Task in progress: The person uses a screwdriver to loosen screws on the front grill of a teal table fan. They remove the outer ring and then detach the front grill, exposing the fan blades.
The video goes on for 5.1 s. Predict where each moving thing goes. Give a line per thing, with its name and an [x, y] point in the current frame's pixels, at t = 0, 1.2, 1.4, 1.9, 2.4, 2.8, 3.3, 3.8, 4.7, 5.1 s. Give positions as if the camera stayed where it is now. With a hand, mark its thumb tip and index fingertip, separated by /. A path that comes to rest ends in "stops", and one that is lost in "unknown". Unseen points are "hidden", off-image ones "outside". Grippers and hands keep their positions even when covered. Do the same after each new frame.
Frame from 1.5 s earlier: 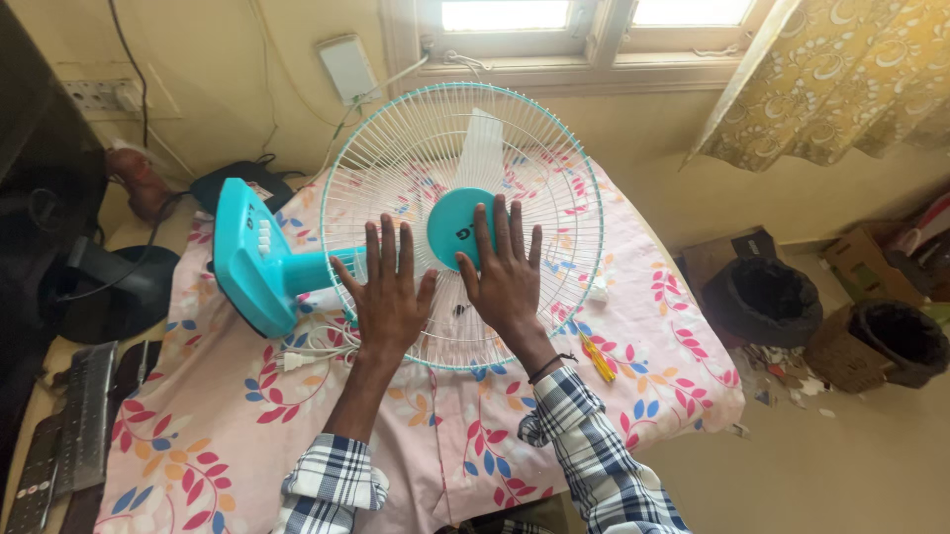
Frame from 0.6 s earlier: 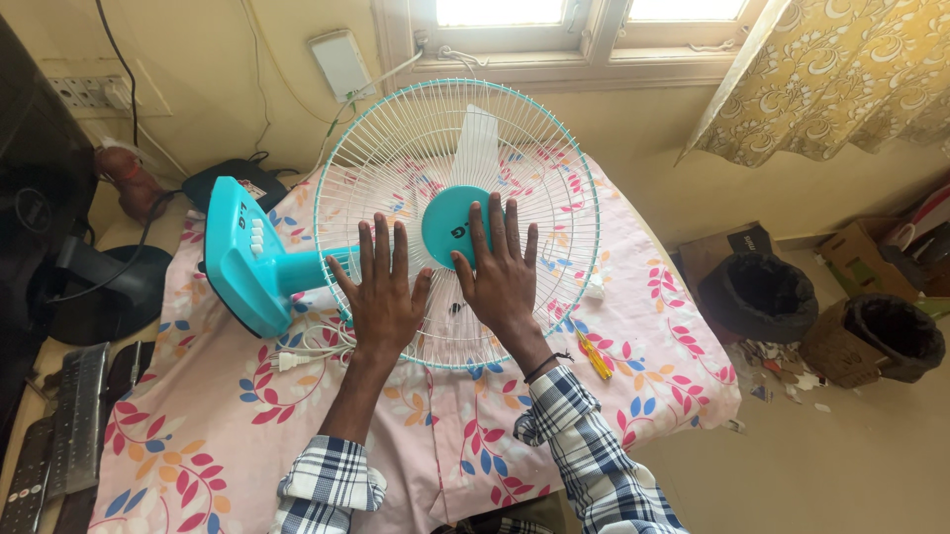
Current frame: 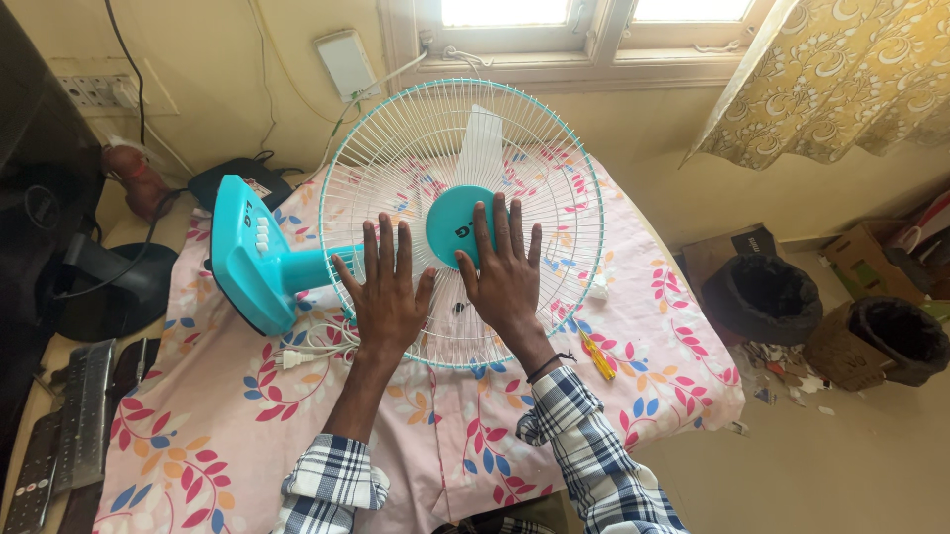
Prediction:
teal table fan: [438, 230] [442, 231] [446, 230] [433, 215] [424, 199] [428, 206] [423, 203] [435, 209] [445, 209] [437, 208]
yellow-handled screwdriver: [592, 352] [592, 352] [592, 352] [592, 352] [592, 352] [592, 340] [591, 325] [492, 313] [435, 340] [432, 342]
left hand: [433, 269]/[403, 224] [362, 297]/[348, 278] [359, 295]/[363, 282] [372, 280]/[354, 274] [366, 262]/[348, 258] [369, 267]/[349, 260] [364, 270]/[348, 267] [379, 284]/[359, 264] [388, 269]/[391, 258] [380, 280]/[369, 273]
right hand: [457, 253]/[481, 204] [551, 299]/[604, 280] [563, 300]/[584, 291] [531, 272]/[583, 261] [524, 260]/[566, 257] [550, 320]/[571, 299] [579, 327]/[589, 320] [492, 312]/[497, 299] [450, 346]/[451, 332] [451, 344]/[450, 331]

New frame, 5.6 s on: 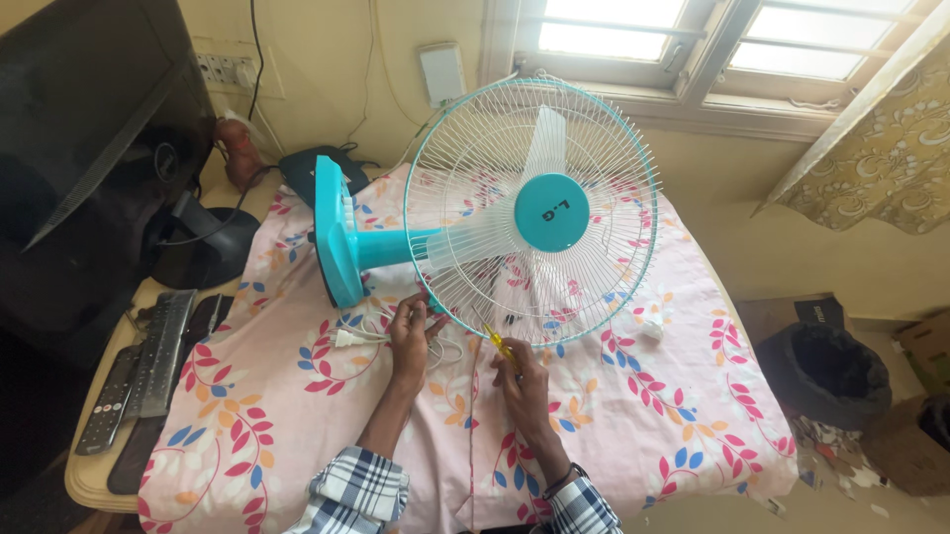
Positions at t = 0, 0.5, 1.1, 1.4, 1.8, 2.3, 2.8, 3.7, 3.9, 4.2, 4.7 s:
teal table fan: [511, 221] [510, 219] [515, 218] [509, 216] [510, 218] [503, 205] [503, 197] [494, 191] stops
yellow-handled screwdriver: [497, 341] [494, 340] [496, 341] [498, 339] [493, 339] [495, 329] [494, 326] [476, 312] [481, 304] [480, 308] [474, 293]
left hand: [419, 303]/[429, 298] [421, 300]/[438, 301] [434, 303]/[444, 298] [429, 301]/[445, 294] [428, 295]/[445, 293] [435, 282]/[447, 280] [427, 266]/[446, 262] [425, 264]/[441, 262] [424, 264]/[441, 262] [422, 264]/[440, 261] [424, 259]/[435, 253]
right hand: [502, 358]/[501, 342] [498, 353]/[502, 343] [500, 354]/[503, 344] [500, 350]/[505, 340] [499, 350]/[505, 341] [500, 340]/[505, 322] [498, 340]/[504, 325] [486, 328]/[488, 315] [488, 322]/[488, 306] [486, 325]/[486, 305] [486, 306]/[477, 296]

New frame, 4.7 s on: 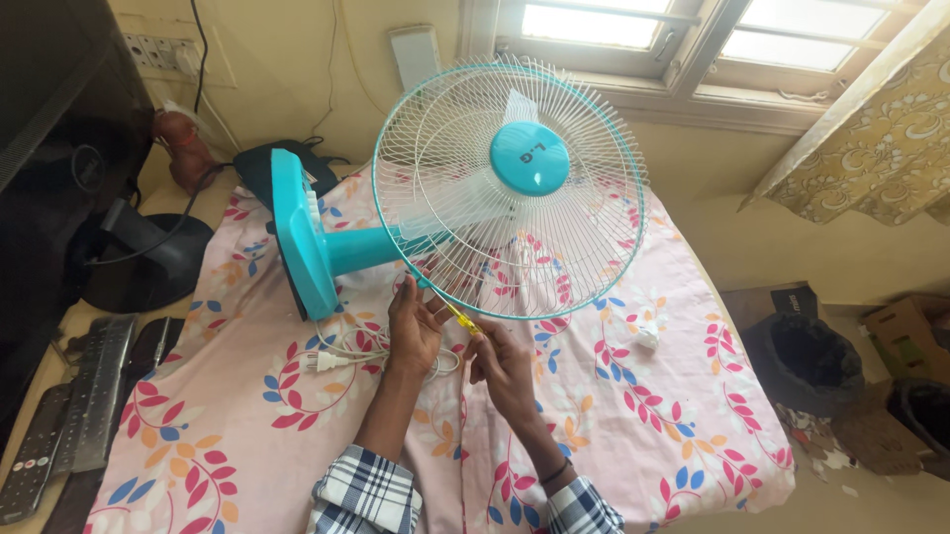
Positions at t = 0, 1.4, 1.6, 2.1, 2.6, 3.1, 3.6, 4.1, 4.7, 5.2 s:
yellow-handled screwdriver: [466, 322] [451, 324] [449, 325] [445, 322] [442, 322] [449, 320] [443, 334] [451, 324] [443, 330] [457, 324]
right hand: [479, 334]/[468, 322] [469, 334]/[450, 325] [467, 333]/[447, 331] [466, 331]/[453, 345] [466, 333]/[445, 342] [461, 336]/[457, 317] [442, 346]/[450, 323] [451, 336]/[455, 319] [438, 347]/[450, 326] [460, 337]/[458, 321]

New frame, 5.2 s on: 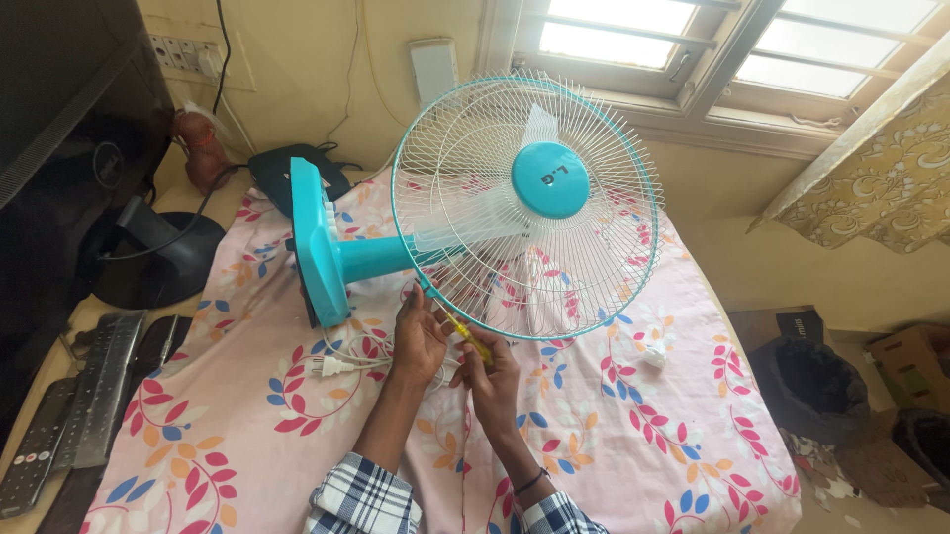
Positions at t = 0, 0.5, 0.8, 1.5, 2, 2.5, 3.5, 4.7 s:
left hand: [412, 287]/[431, 282] [414, 287]/[432, 280] [417, 290]/[434, 281] [411, 286]/[431, 273] [410, 284]/[426, 276] [409, 281]/[430, 271] [415, 275]/[410, 267] [409, 267]/[413, 270]

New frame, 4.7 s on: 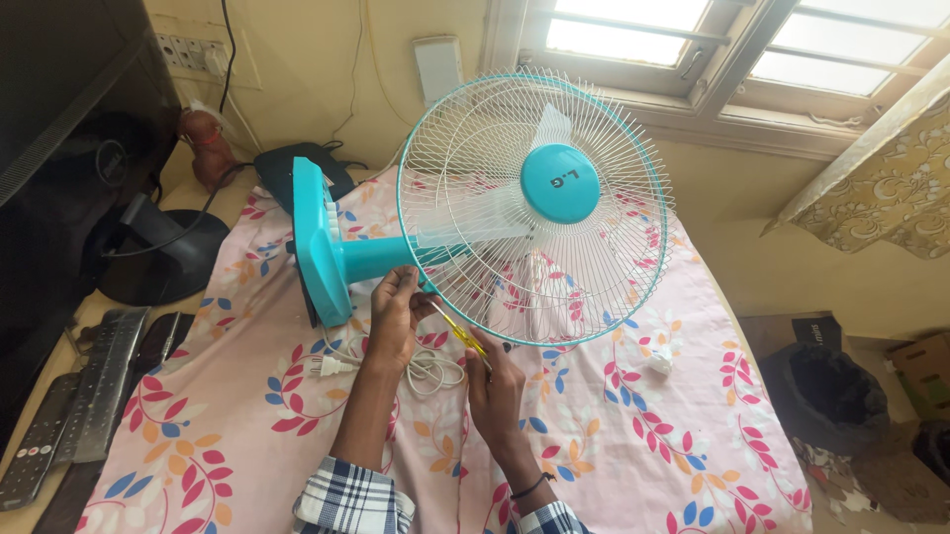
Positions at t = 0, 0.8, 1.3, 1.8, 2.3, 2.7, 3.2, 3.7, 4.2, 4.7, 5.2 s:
teal table fan: [509, 214] [513, 217] [509, 207] [498, 203] stops
yellow-handled screwdriver: [465, 335] [463, 333] [463, 329] [481, 332] [473, 331] [473, 313] [472, 317] [472, 315] [470, 314] [472, 308] [478, 315]
right hand: [471, 351]/[474, 330] [477, 355]/[472, 336] [472, 353]/[472, 326] [488, 354]/[487, 330] [482, 354]/[484, 322] [487, 332]/[482, 307] [492, 328]/[475, 315] [491, 327]/[474, 315] [479, 331]/[474, 314] [487, 336]/[480, 310] [490, 331]/[488, 311]

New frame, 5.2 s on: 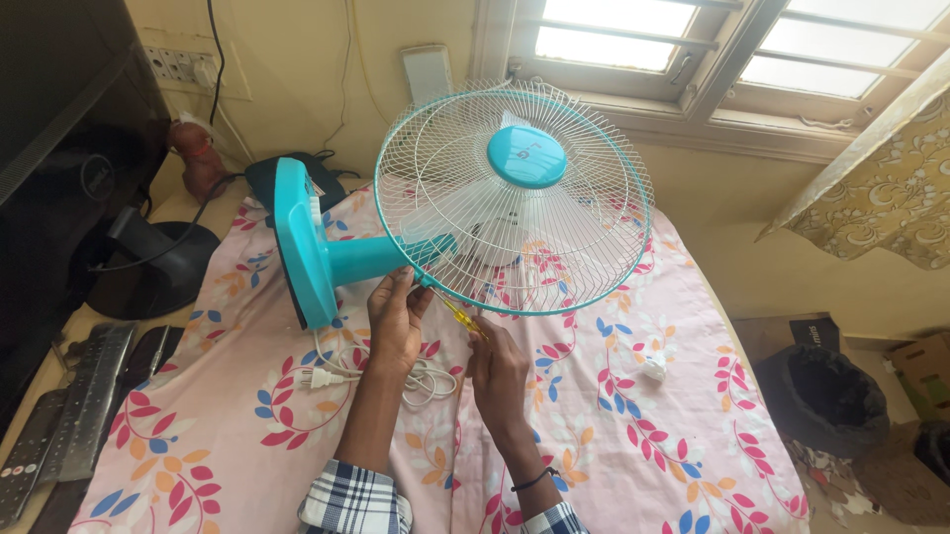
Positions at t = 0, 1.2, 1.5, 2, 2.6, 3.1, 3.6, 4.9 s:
right hand: [477, 336]/[474, 317] [468, 331]/[475, 314] [483, 331]/[480, 312] [475, 336]/[477, 317] [478, 341]/[481, 322] [489, 335]/[495, 312] [476, 347]/[473, 329] [492, 332]/[494, 314]

